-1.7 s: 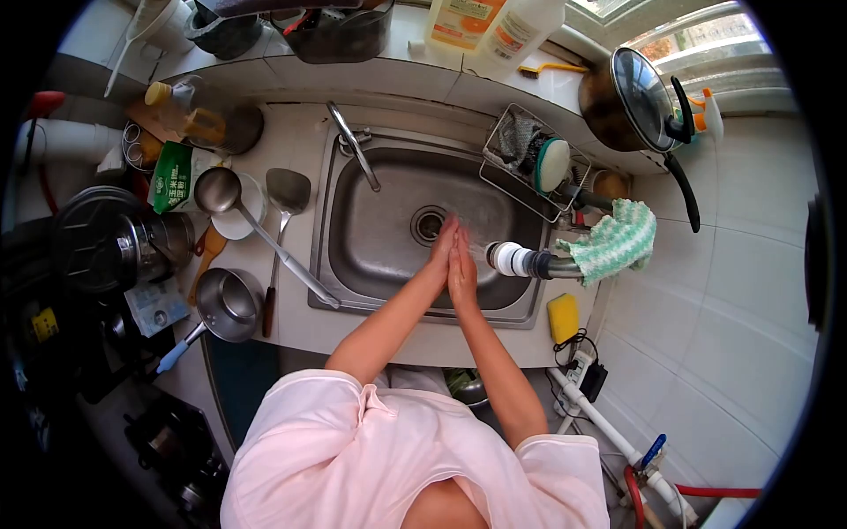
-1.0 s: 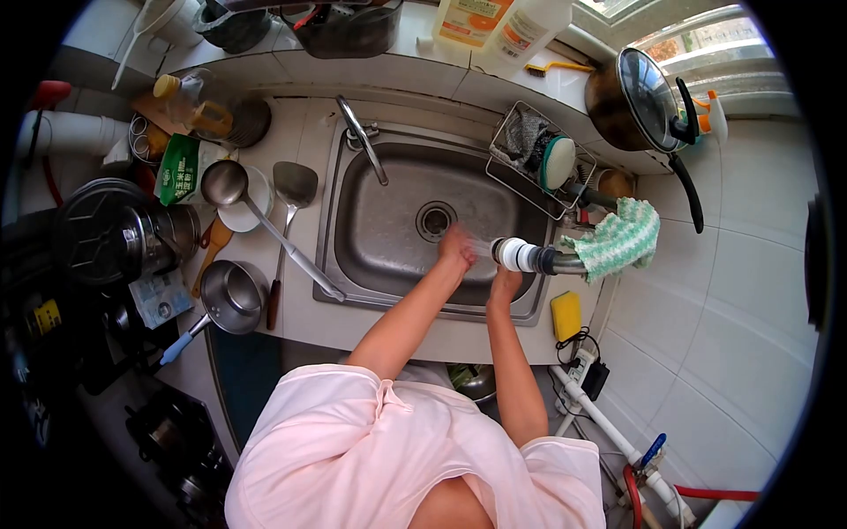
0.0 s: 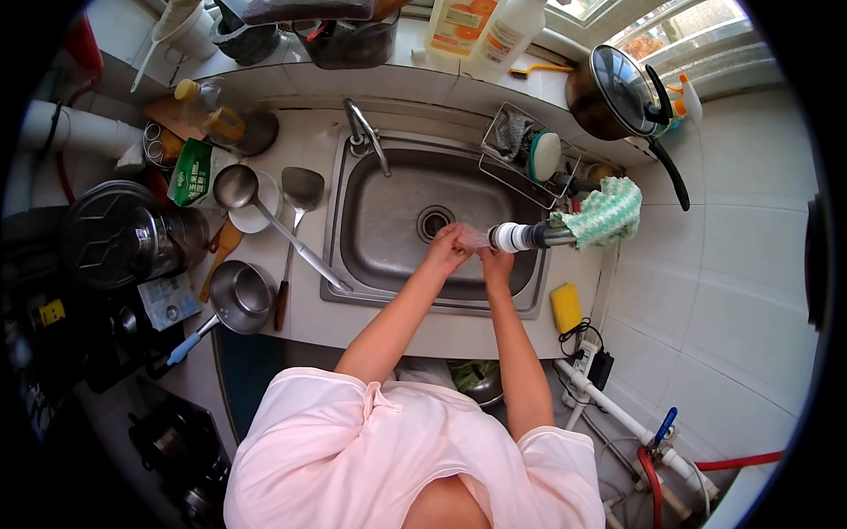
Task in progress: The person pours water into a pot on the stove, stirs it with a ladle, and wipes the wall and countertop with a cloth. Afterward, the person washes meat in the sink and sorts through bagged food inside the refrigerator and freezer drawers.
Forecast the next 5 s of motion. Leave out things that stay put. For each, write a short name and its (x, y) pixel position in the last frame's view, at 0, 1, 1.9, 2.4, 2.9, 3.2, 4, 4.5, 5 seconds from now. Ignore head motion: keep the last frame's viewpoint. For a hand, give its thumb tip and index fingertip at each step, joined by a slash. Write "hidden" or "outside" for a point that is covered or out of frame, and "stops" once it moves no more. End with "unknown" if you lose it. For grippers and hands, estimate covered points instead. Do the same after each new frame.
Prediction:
pink cloth: (464, 239) (460, 239) (441, 244) (447, 246) (446, 249) (448, 246) (454, 260) (436, 289) (450, 266)
left hand: (456, 221)/(460, 221) (454, 208)/(458, 226) (432, 206)/(437, 228) (441, 240)/(447, 239) (413, 230)/(410, 234) (436, 237)/(437, 238) (452, 256)/(459, 257) (453, 286)/(453, 286) (446, 275)/(442, 267)
right hand: (480, 242)/(486, 233) (577, 235)/(584, 228) (469, 265)/(472, 255) (473, 247)/(477, 244) (491, 248)/(489, 248) (465, 262)/(480, 240) (462, 254)/(468, 238) (455, 283)/(451, 269) (465, 271)/(468, 262)

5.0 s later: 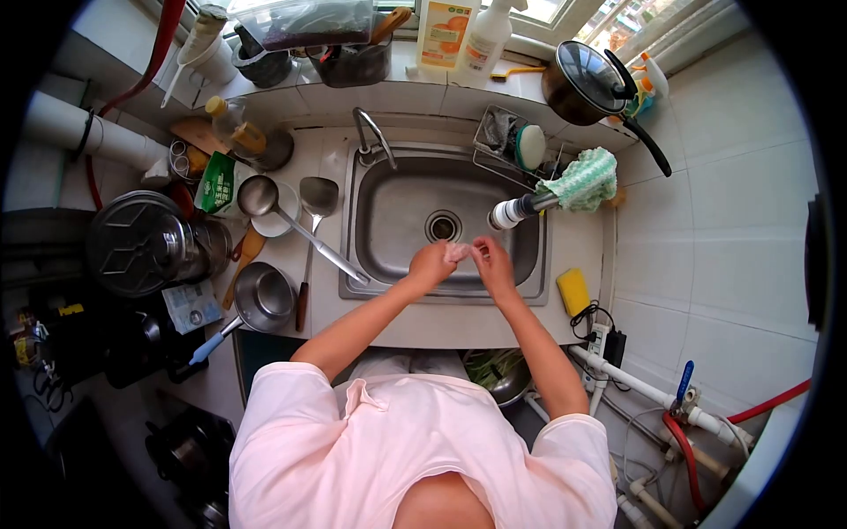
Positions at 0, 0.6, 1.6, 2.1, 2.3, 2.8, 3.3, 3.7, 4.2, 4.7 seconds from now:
pink cloth: (457, 253) (455, 267) (459, 283) (453, 254) (451, 243) (447, 220) (429, 233) (426, 239) (434, 224) (391, 141)
left hand: (454, 262)/(450, 255) (462, 277)/(455, 274) (471, 286)/(464, 284) (456, 249)/(454, 247) (459, 250)/(456, 248) (449, 229)/(443, 224) (433, 249)/(428, 237) (411, 234)/(411, 231) (411, 236)/(404, 227) (337, 175)/(322, 177)
right hand: (471, 254)/(472, 246) (470, 263)/(473, 258) (476, 271)/(477, 265) (455, 263)/(468, 267) (448, 261)/(466, 266) (471, 250)/(470, 254) (453, 237)/(454, 236) (448, 246)/(451, 234) (465, 201)/(444, 198) (455, 106)/(442, 86)

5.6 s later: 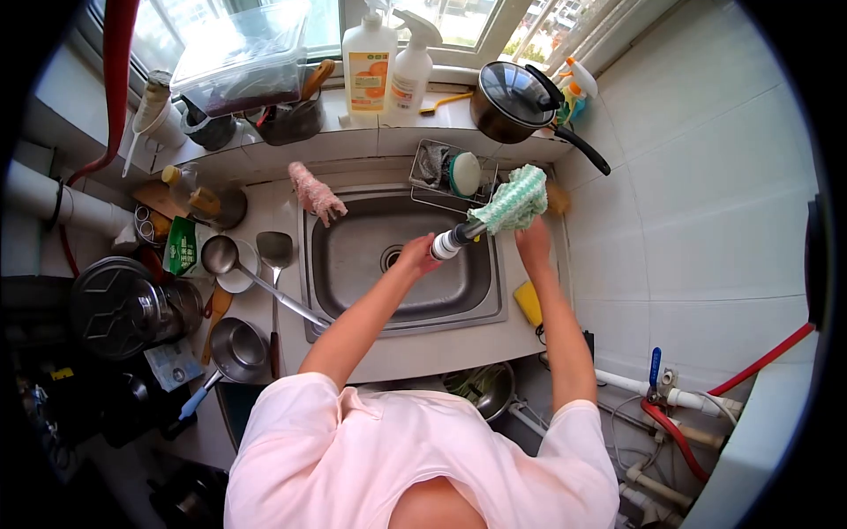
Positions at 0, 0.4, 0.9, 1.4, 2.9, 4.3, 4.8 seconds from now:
left hand: (431, 234)/(439, 240) (450, 232)/(459, 241) (411, 239)/(424, 234) (427, 232)/(435, 236) (407, 278)/(402, 278) (416, 431)/(419, 406) outside
right hand: (520, 224)/(522, 218) (510, 234)/(513, 222) (436, 226)/(419, 222) (439, 269)/(440, 258) (446, 278)/(446, 266) (406, 321)/(397, 310) (318, 458)/(314, 454)

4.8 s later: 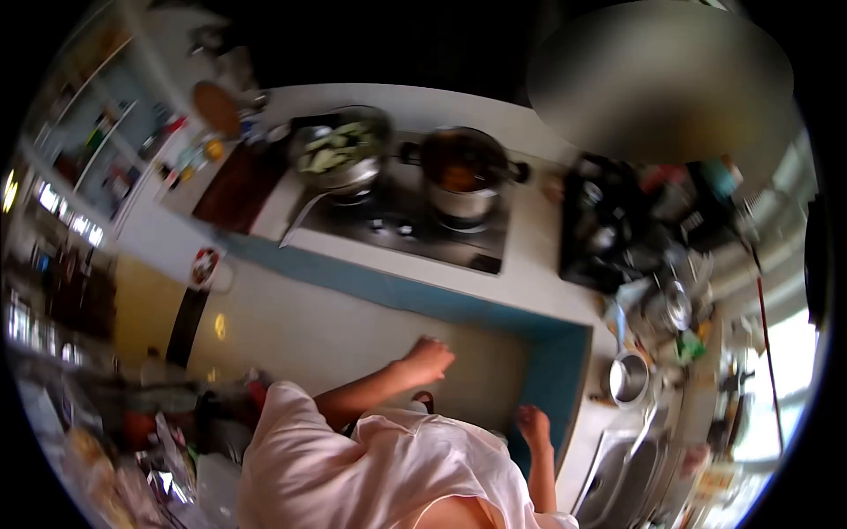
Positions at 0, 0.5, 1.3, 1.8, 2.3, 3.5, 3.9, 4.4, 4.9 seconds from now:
olive green towel: hidden (147, 390) (149, 393) (145, 382) (146, 383) (177, 412) (177, 412) hidden hidden
left hand: (444, 380)/(447, 365) (288, 375)/(278, 367) (181, 401)/(178, 401) (151, 385)/(148, 375) (153, 387)/(149, 383) (185, 399)/(189, 400) (155, 345)/(159, 346) (108, 302)/(110, 306) (106, 314)/(110, 317)
right hand: (520, 417)/(522, 412) (321, 349)/(314, 342) (181, 395)/(178, 390) (123, 353)/(122, 363) (127, 372)/(127, 376) (152, 341)/(152, 345) (172, 289)/(175, 287) (134, 279)/(140, 280) (55, 254)/(54, 260)

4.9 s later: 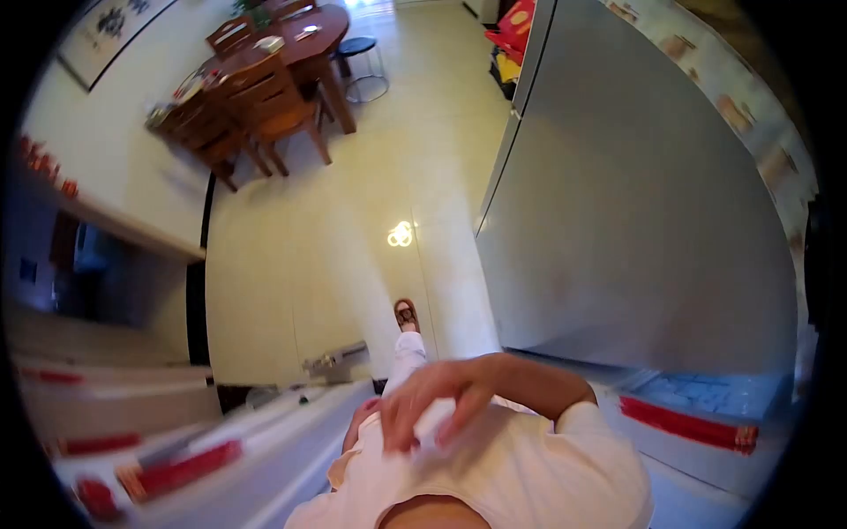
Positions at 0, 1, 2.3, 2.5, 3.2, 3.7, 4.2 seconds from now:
freezer door: (510, 172) (510, 172) (530, 153) (504, 139) (444, 150) (433, 161) (439, 160)
clear freezer drawer: hidden hidden (593, 73) (593, 73) (560, 124) stops
left hand: (381, 400)/(383, 400) (434, 93)/(434, 96) (560, 78)/(561, 82) (562, 94)/(563, 98) (572, 158)/(580, 158) (567, 144)/(572, 144) (576, 144)/(588, 148)
right hand: (441, 439)/(395, 443) (480, 19)/(481, 19) (564, 70)/(565, 69) (537, 61)/(536, 59) (457, 55)/(454, 64) (435, 62)/(426, 72) (434, 62)/(424, 75)

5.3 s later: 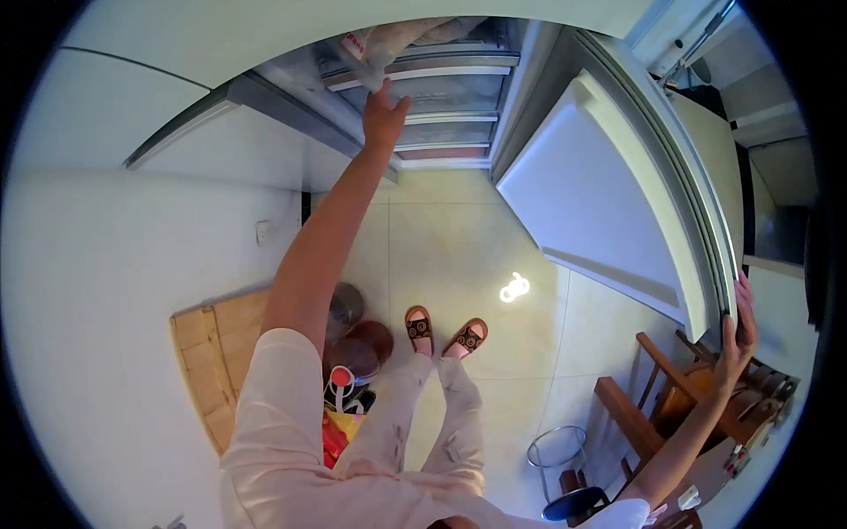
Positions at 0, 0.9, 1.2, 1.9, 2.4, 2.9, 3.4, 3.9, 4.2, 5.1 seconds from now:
freezer door: (622, 198) (613, 177) stops
clear freezer drawer: (423, 79) (404, 50) (405, 57) (373, 124) (406, 122) stops
printed dumpling package: (390, 42) (390, 42) (390, 42) (390, 42) (353, 107) (359, 106) (292, 135) (284, 136) (282, 146) (278, 149)
clear bag of grayish food: (453, 30) hidden hidden (422, 62) (446, 54) (415, 57) (341, 56) (339, 60) (348, 58) (348, 58)
white plastic bag of food: hidden hidden hidden hidden hidden hidden (422, 76) (400, 87) (399, 99) (396, 103)
red plastic bag: hidden hidden hidden hidden (382, 25) (382, 25) (382, 25) (431, 32) (440, 34) (465, 54)
left hand: (406, 101)/(392, 86) (361, 66)/(369, 64) (384, 87)/(361, 64) (376, 153)/(364, 131) (336, 147)/(306, 110) (358, 138)/(344, 89) (381, 139)/(382, 71) (369, 139)/(377, 96) (368, 141)/(375, 100) (362, 151)/(372, 112)
right hand: (728, 316)/(734, 290) (589, 237)/(602, 209) (461, 69)/(463, 49) (428, 73)/(432, 40) (392, 138)/(378, 117) (446, 66)/(463, 39) (400, 116)/(394, 96) (454, 13)/outside (476, 50)/(485, 33) (425, 16)/(424, 4)

